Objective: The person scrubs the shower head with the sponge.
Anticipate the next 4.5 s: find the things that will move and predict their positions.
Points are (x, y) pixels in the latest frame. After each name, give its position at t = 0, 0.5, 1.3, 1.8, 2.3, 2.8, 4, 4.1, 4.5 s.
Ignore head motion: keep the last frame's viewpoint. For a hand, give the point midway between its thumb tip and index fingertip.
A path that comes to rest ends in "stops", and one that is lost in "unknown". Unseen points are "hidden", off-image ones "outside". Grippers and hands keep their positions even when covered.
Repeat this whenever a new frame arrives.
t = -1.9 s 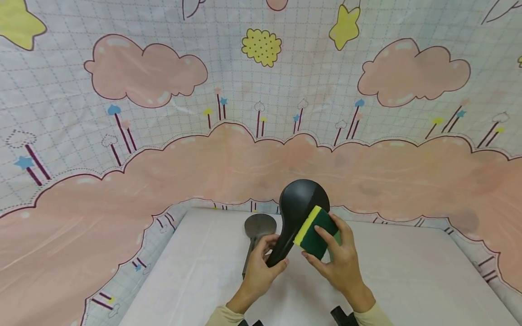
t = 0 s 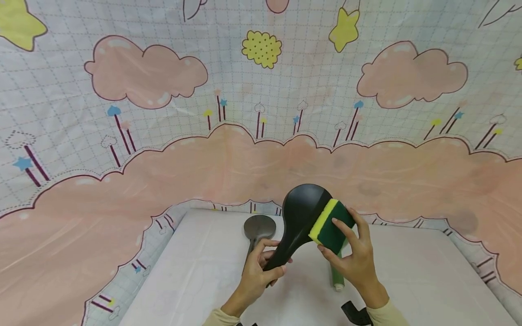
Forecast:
right hand: (323, 233) (328, 224) (315, 236) (324, 228) (327, 223) (318, 230) (327, 226) stops

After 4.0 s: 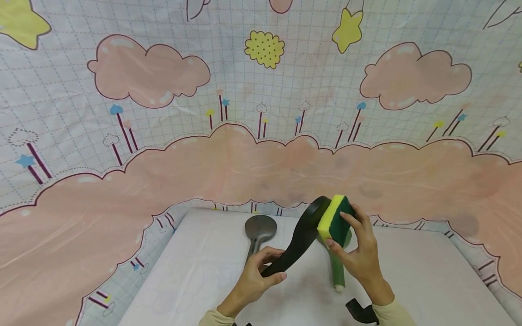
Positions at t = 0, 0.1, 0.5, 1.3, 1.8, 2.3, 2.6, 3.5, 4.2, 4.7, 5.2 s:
yellow and green sponge: (335, 221) (337, 220) (334, 222) (323, 231) (317, 239) (328, 228) (324, 232) (327, 231) (339, 225) (336, 232) (339, 235)
right hand: (329, 227) (330, 226) (328, 227) (315, 241) (308, 249) (320, 237) (318, 242) (320, 240) (332, 234) (329, 242) (332, 245)

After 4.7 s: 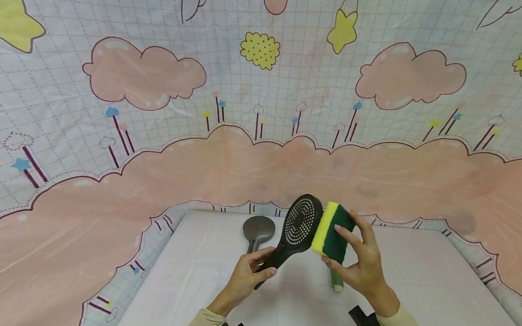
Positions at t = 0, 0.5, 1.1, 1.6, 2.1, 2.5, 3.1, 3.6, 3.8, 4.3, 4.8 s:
left hand: (272, 259) (270, 259) (266, 260) (264, 257) (266, 259) (265, 258) (265, 258) (262, 257) stops

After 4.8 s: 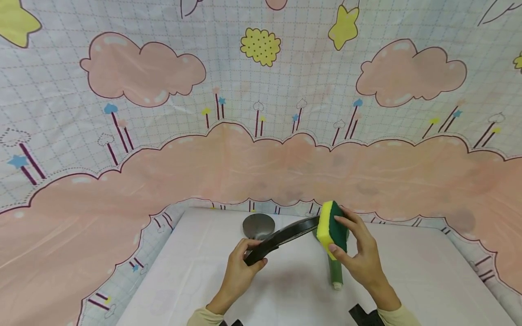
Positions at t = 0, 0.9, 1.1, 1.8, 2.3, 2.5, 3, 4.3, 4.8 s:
black shower head: (285, 235) (282, 238) (279, 240) (282, 240) (290, 243) (290, 243) (289, 242) (290, 221) (290, 218)
yellow and green sponge: (332, 229) (309, 237) (301, 242) (309, 231) (315, 223) (309, 226) (309, 226) (321, 223) (311, 231)
left hand: (260, 252) (265, 253) (266, 253) (269, 255) (278, 260) (279, 259) (278, 257) (275, 247) (278, 243)
right hand: (326, 232) (297, 246) (289, 251) (299, 240) (304, 232) (299, 235) (297, 235) (309, 230) (300, 239)

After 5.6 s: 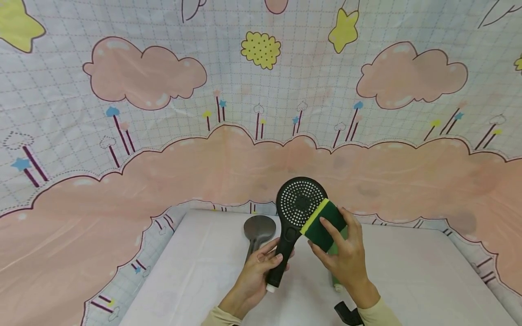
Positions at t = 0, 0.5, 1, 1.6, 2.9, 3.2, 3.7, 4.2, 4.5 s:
black shower head: (293, 222) (292, 219) (292, 221) (295, 224) (292, 210) (291, 210) (291, 213) (296, 217) (289, 214)
yellow and green sponge: (323, 225) (310, 233) (312, 233) (316, 232) (295, 260) (295, 260) (302, 251) (298, 263) (297, 266)
left hand: (277, 246) (278, 243) (280, 246) (281, 247) (276, 234) stops
right hand: (310, 231) (299, 240) (299, 240) (303, 239) (284, 268) (285, 269) (291, 261) (287, 274) (286, 278)

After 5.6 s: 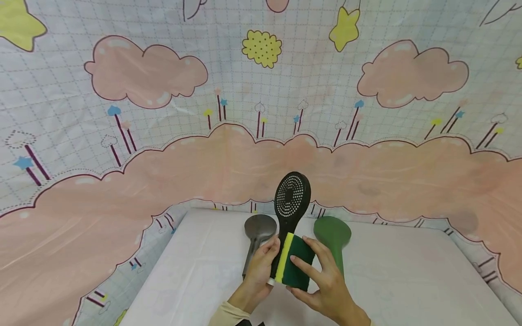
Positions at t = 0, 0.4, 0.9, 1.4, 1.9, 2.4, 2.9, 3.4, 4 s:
black shower head: (289, 215) (292, 218) (294, 221) (294, 227) (297, 230) (297, 229) (292, 225) (289, 218) (285, 215)
yellow and green sponge: (294, 262) (299, 255) (309, 246) (318, 235) (323, 230) (316, 236) (307, 247) (301, 254) (297, 262)
left hand: (278, 236) (281, 240) (284, 243) (287, 249) (290, 258) (289, 254) (285, 248) (284, 240) (281, 237)
right hand: (284, 271) (290, 265) (299, 255) (308, 245) (313, 240) (306, 246) (297, 257) (291, 264) (287, 273)

